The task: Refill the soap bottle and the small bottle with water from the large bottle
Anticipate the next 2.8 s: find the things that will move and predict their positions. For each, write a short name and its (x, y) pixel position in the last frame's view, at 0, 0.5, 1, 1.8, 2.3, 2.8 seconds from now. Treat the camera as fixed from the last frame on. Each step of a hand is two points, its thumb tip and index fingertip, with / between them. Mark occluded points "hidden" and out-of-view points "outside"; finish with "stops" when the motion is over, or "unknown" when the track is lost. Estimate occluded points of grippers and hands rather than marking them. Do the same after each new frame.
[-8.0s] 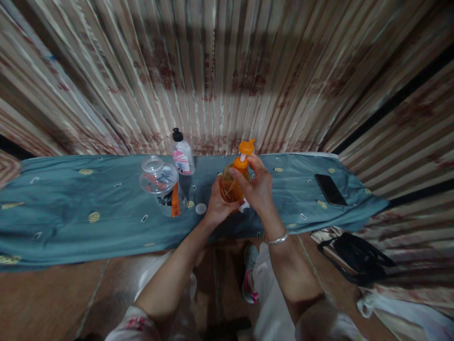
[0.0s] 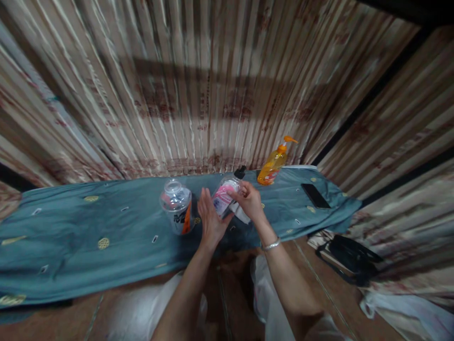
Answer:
small clear bottle with pink label: (226, 195) (231, 203) (228, 210) (227, 208) stops
small black bottle cap: (240, 172) (246, 180) (239, 184) (236, 182) stops
left hand: (233, 210)/(207, 189) (234, 221)/(217, 195) (233, 228)/(217, 200) (232, 227)/(213, 199) stops
right hand: (221, 191)/(231, 187) (235, 182)/(238, 184) (230, 188)/(240, 186) (229, 186)/(233, 183) stops

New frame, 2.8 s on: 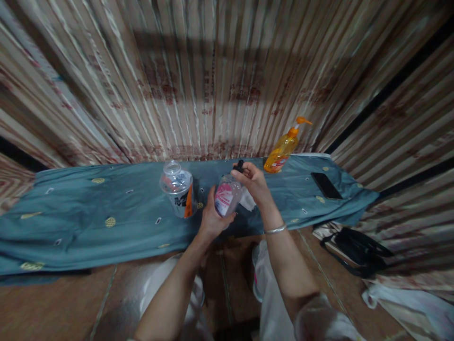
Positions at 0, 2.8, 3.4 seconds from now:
small clear bottle with pink label: (227, 195) (224, 207) (220, 193)
left hand: (234, 213)/(214, 185) (230, 230)/(210, 199) (226, 212)/(203, 188)
right hand: (228, 170)/(234, 167) (216, 195)/(220, 192) (210, 221)/(212, 204)

